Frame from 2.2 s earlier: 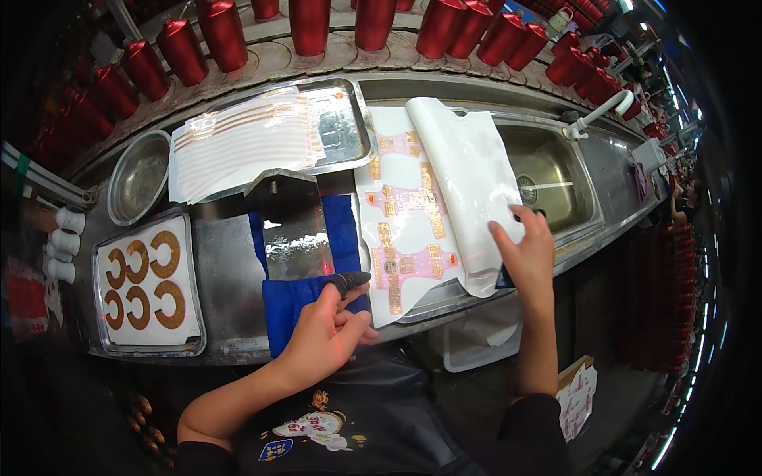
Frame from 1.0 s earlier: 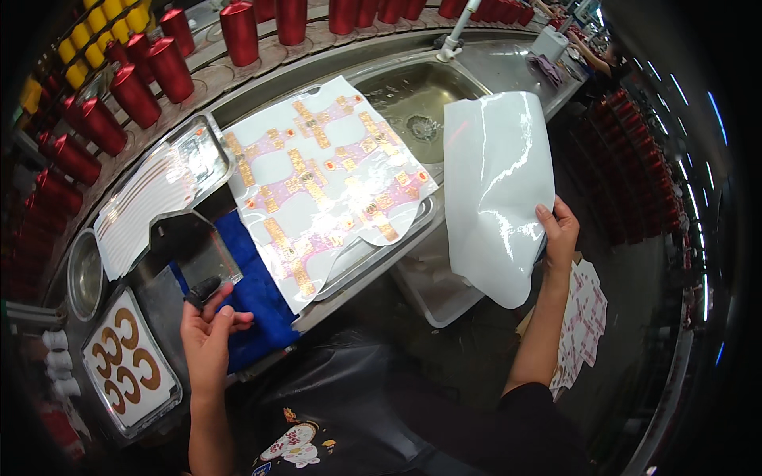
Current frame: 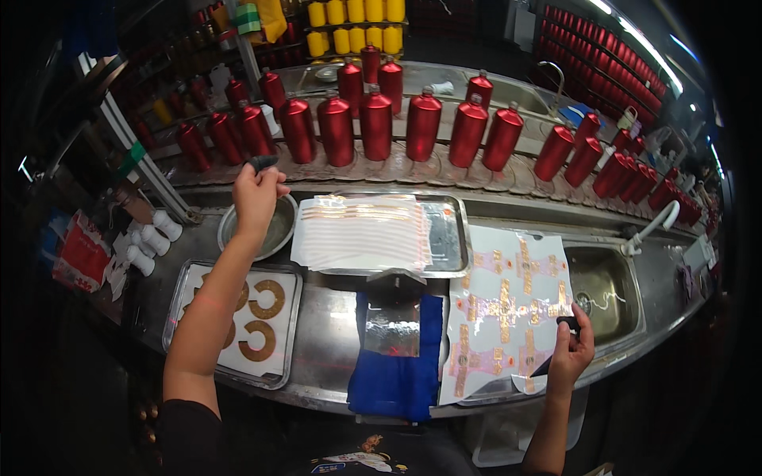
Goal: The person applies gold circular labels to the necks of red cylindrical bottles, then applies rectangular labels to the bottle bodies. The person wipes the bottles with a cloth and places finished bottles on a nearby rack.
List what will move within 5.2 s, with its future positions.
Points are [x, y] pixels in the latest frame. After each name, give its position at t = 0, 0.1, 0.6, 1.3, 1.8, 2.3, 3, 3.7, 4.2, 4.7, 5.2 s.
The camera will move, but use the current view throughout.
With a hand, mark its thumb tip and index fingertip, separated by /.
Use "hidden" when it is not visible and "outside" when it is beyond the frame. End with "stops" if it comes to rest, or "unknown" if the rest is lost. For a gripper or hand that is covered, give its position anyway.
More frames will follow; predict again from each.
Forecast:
red metal bottle: [299, 131] [299, 131] [320, 140] [313, 188] [387, 381] [338, 374] [307, 339] [329, 343] [296, 340] stops
gold C-shaped label: [196, 286] [196, 286] [196, 286] [196, 286] [196, 286] [196, 286] [196, 286] [196, 286] [179, 287] [229, 373] [344, 348]
dark blue squeegee card: [543, 367] [534, 366] hidden hidden hidden [396, 421] hidden hidden hidden [278, 426] hidden
left hand: [274, 169]/[274, 164] [282, 132]/[274, 129] [314, 100]/[293, 103] [275, 120]/[292, 119] [345, 305]/[367, 302] [301, 295]/[321, 295] [336, 374]/[318, 297] [185, 301]/[170, 293] [167, 291]/[160, 292] [209, 373]/[187, 343] [292, 371]/[273, 351]
right hand: [564, 325]/[575, 304] [554, 326]/[563, 304] [532, 329]/[543, 310] [454, 347]/[489, 288] [372, 447]/[416, 339] [363, 434]/[386, 346] [346, 374]/[359, 297] [375, 367]/[387, 304] [370, 391]/[367, 365] [247, 383]/[246, 375] [359, 346]/[350, 296]

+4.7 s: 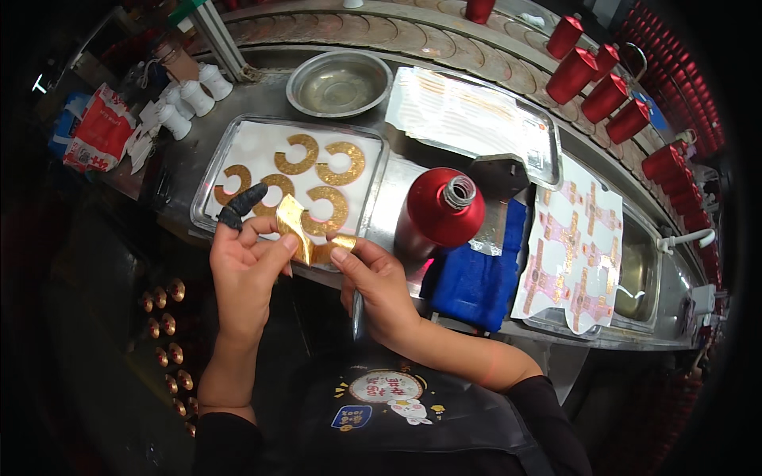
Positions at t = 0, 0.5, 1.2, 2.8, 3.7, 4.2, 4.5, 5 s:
gold C-shaped label: [310, 242] [470, 232] [465, 223] [455, 226] stops
left hand: [291, 237]/[265, 197] [420, 245]/[406, 215] [431, 230]/[392, 211] [428, 228]/[406, 177] [442, 238]/[406, 172] [441, 238]/[408, 174] [448, 272]/[410, 199] [430, 251]/[412, 221]
right hand: [335, 256]/[328, 247] [500, 231]/[511, 173] [477, 219]/[490, 147] [459, 221]/[480, 143] [458, 224]/[480, 144] [456, 225]/[478, 146] [457, 227]/[479, 147] [455, 220]/[478, 144]

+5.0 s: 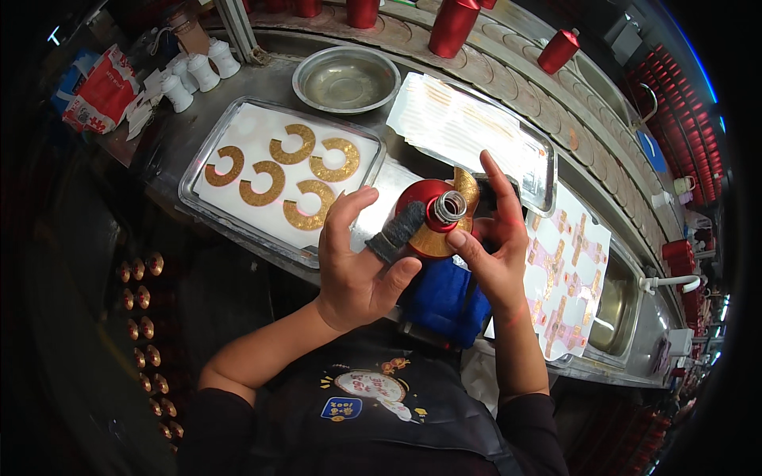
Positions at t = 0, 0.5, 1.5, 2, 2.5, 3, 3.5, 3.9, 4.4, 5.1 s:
red metal bottle: [430, 217] [429, 213] [418, 222] [422, 228] [424, 228] [417, 234] [415, 234] [419, 230] [422, 231] [426, 233]
gold C-shaped label: [443, 236] [437, 222] [419, 236] [417, 240] [425, 243] [423, 245] [417, 246] [425, 245] stops
dark blue squeegee card: hidden [476, 275] [471, 282] [472, 283] [477, 287] [474, 290] [465, 292] [489, 253] [494, 206] [444, 286]
left hand: [418, 263]/[403, 229] [434, 276]/[426, 246] [420, 267]/[412, 182] [411, 275]/[433, 188] [421, 250]/[431, 193] [431, 255]/[432, 203] [431, 252]/[430, 198] [426, 259]/[419, 188] [425, 264]/[424, 192] [420, 283]/[430, 200]
right hand: [449, 234]/[481, 160] [459, 210]/[473, 154] [447, 223]/[471, 154] [450, 227]/[476, 155] [440, 254]/[455, 188] [443, 244]/[439, 205] [434, 248]/[435, 214] [485, 234]/[487, 210] [480, 204]/[489, 185] [443, 307]/[440, 295]

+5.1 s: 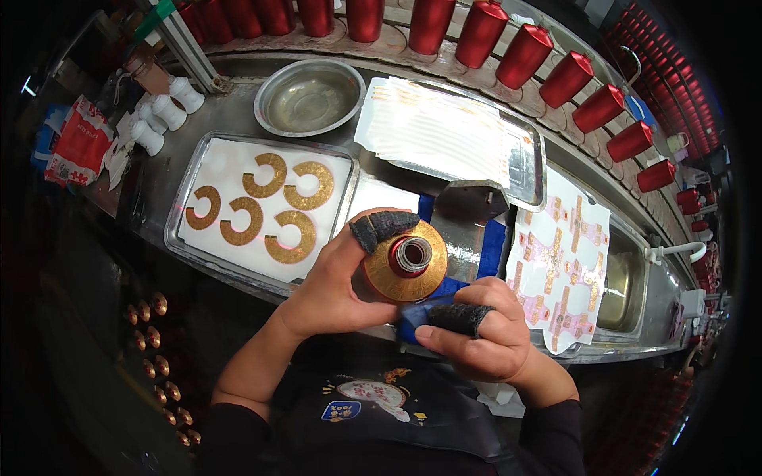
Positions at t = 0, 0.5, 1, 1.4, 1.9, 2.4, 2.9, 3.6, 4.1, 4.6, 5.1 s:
red metal bottle: [404, 261] [413, 247] [412, 256] [414, 261] [409, 261] [398, 256] [391, 262] [385, 263] [393, 262] [401, 252] [392, 234]
gold C-shaped label: [407, 278] [419, 263] [414, 272] [415, 273] [410, 273] [397, 274] [387, 281] [385, 283] [397, 282] [411, 266] [392, 235]
dark blue squeegee card: [426, 318] [417, 291] [436, 291] [422, 297] [419, 299] [388, 324] [447, 270] [440, 217] [421, 193] [409, 326] [466, 308]
left hand: [404, 312]/[404, 225] [429, 280]/[397, 218] [417, 311]/[418, 220] [426, 308]/[412, 231] [425, 316]/[406, 222] [429, 290]/[388, 228] [409, 299]/[385, 225] [396, 317]/[377, 217] [392, 314]/[391, 213] [426, 293]/[371, 223] [414, 286]/[368, 210]
right hand: [429, 337]/[421, 331] [432, 309]/[411, 303] [443, 304]/[430, 292] [429, 310]/[416, 301] [427, 312]/[414, 301] [397, 342]/[386, 330] [438, 271]/[448, 250] [420, 216]/[426, 198] [406, 197]/[407, 178] [418, 337]/[405, 330] [464, 313]/[471, 286]

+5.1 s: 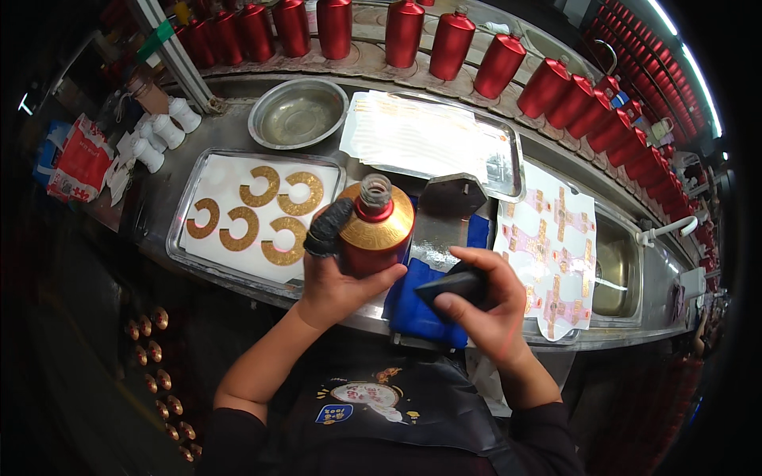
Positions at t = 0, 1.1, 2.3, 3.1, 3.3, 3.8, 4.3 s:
red metal bottle: [375, 226] [455, 262] stops
gold C-shaped label: [376, 228] [471, 204] [471, 204] [471, 204] [471, 204] hidden hidden
thin gold label strip: hidden hidden [401, 117] [472, 130] [524, 188] [455, 326] [442, 320]
dark blue squeegee card: [450, 289] [502, 313] [501, 305] [515, 191] [565, 252] [484, 359] [482, 363]
left hand: [401, 275]/[353, 207] [351, 111]/[329, 107] [344, 111]/[332, 99] [470, 115]/[437, 94] [504, 181]/[497, 149] [441, 318]/[446, 282] [397, 302]/[390, 288]
right hand: [449, 295]/[452, 268] [488, 279]/[489, 251] [490, 270]/[493, 241] [477, 139]/[473, 143] [540, 193]/[538, 204] [468, 331]/[475, 331] [465, 326]/[472, 329]

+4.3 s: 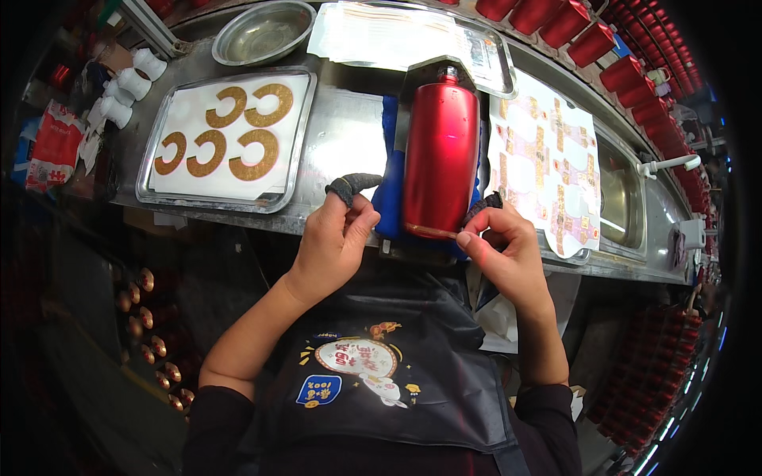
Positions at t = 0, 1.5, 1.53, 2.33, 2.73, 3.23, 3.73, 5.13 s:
thin gold label strip: [431, 231] [449, 230] [449, 231] [446, 228] [450, 230] [441, 229] [445, 229] [449, 233]
dark blue squeegee card: [482, 286] [499, 286] [499, 286] [495, 282] [494, 282] [490, 277] [489, 276] [503, 283]
left hand: [375, 210]/[366, 194] [416, 212]/[392, 147] [423, 215]/[395, 148] [416, 213]/[395, 148] [428, 223]/[399, 154] [418, 250]/[415, 203] [407, 256]/[411, 230] [405, 252]/[417, 227]
right hand: [459, 238]/[468, 243] [481, 234]/[485, 240] [481, 233]/[486, 240] [476, 230]/[481, 237] [475, 232]/[480, 236] [471, 231]/[479, 236] [469, 230]/[476, 235] [481, 238]/[485, 238]

